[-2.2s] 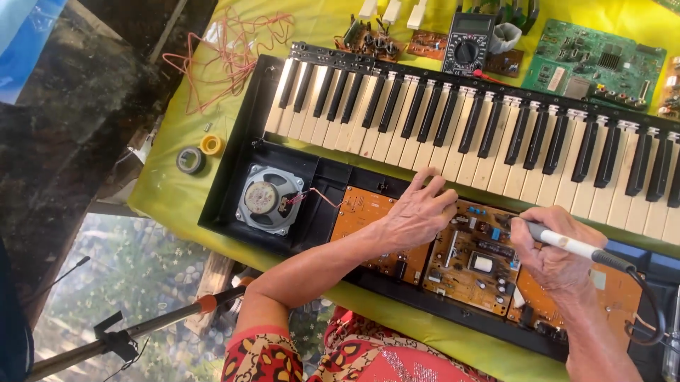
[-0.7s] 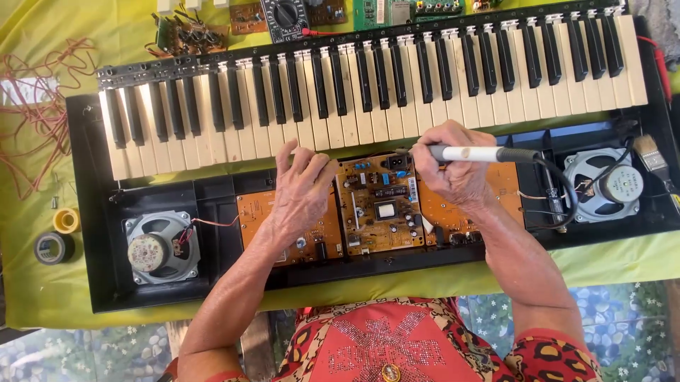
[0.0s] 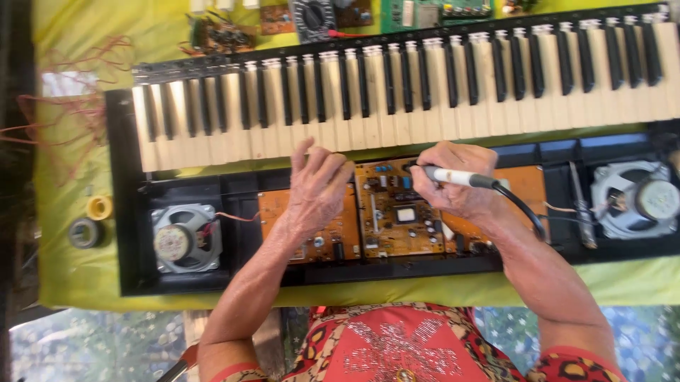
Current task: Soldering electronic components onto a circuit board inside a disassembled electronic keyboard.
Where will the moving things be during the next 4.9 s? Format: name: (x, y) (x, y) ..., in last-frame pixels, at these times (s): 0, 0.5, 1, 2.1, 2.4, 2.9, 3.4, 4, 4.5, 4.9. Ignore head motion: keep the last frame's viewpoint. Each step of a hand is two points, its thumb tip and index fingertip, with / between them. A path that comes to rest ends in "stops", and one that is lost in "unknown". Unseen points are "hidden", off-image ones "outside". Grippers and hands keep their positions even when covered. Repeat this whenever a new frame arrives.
white-handled soldering iron: (446, 176) (440, 182) (458, 156) (454, 168) (417, 199) (430, 178) (452, 142) (443, 168) (438, 182) (436, 193)
left hand: (342, 166)/(351, 170) (345, 173)/(355, 168) (350, 170)/(355, 166) (349, 172)/(354, 172) (350, 173)/(354, 172) (348, 173)/(353, 173) stops
right hand: (414, 162)/(423, 167) (407, 167)/(421, 171) (422, 153)/(431, 150) (437, 186)/(445, 185) (400, 181)/(407, 186) (403, 158)/(418, 178) (420, 160)/(434, 158) (410, 175)/(416, 163) (405, 190)/(414, 170) (391, 202)/(414, 199)

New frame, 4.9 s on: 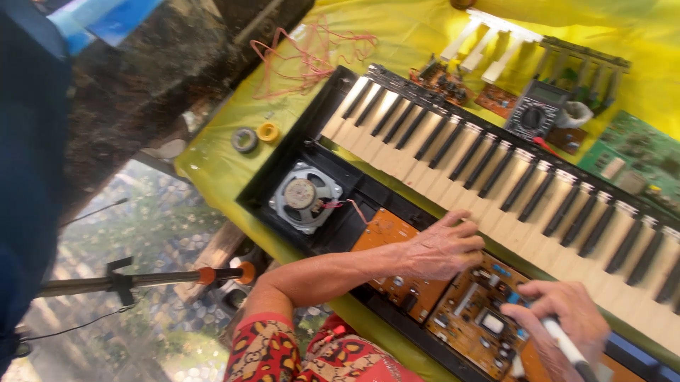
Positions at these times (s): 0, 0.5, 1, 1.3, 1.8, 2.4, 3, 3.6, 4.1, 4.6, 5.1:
white-handled soldering iron: (556, 331) (559, 334) (563, 330) (563, 320) (562, 297) (624, 327) (611, 310) (598, 301) (613, 314) (601, 311) (613, 332)
left hand: (469, 254)/(475, 254) (474, 255)/(485, 257) (482, 224)/(508, 202) (340, 187)/(235, 2) (510, 262)/(547, 248) (478, 241)/(487, 251) (488, 252)/(485, 262) (493, 259)/(486, 266) stops
right hand: (502, 304)/(527, 318) (504, 305)/(528, 319) (520, 320)/(539, 296) (520, 308)/(538, 293) (535, 294)/(544, 281) (583, 296)/(591, 301) (578, 288)/(584, 292) (569, 283)/(578, 289) (584, 289)/(590, 297) (575, 288)/(583, 295) (583, 301)/(587, 311)

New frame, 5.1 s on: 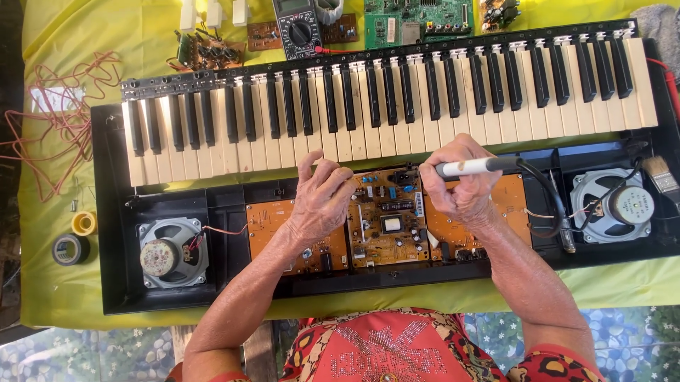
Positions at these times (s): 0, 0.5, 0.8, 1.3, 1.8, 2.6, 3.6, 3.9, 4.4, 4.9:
white-handled soldering iron: (457, 169) (444, 165) (445, 158) (461, 160) (459, 159) (459, 161) (456, 166) stops
right hand: (426, 161)/(433, 167) (414, 160)/(420, 164) (412, 155)/(419, 161) (428, 153)/(436, 158) (428, 155)/(437, 163) (427, 154)/(436, 163) (424, 159)/(432, 168) stops

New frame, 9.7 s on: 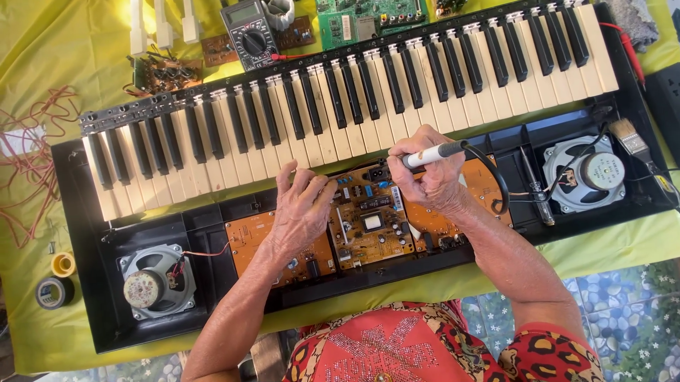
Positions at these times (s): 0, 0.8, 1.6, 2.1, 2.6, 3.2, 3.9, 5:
white-handled soldering iron: (420, 158) (426, 147) hidden hidden (426, 126) (440, 126) (427, 126) (424, 120)

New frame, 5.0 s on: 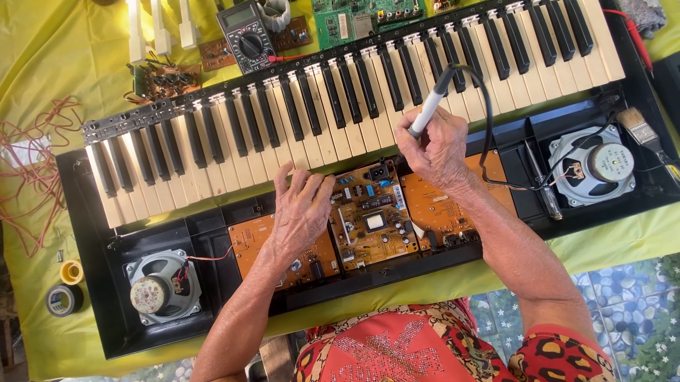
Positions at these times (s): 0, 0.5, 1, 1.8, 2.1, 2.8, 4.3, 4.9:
white-handled soldering iron: (424, 117) (428, 126) (433, 124) (584, 200) (559, 186) (587, 223) (564, 220) (571, 214)
right hand: (396, 124)/(403, 129) (396, 128)/(405, 134) (401, 123)/(407, 131) (567, 184)/(567, 175) (538, 169)/(540, 163) (663, 234)/(609, 232) (571, 236)/(572, 243) (595, 226)/(603, 235)

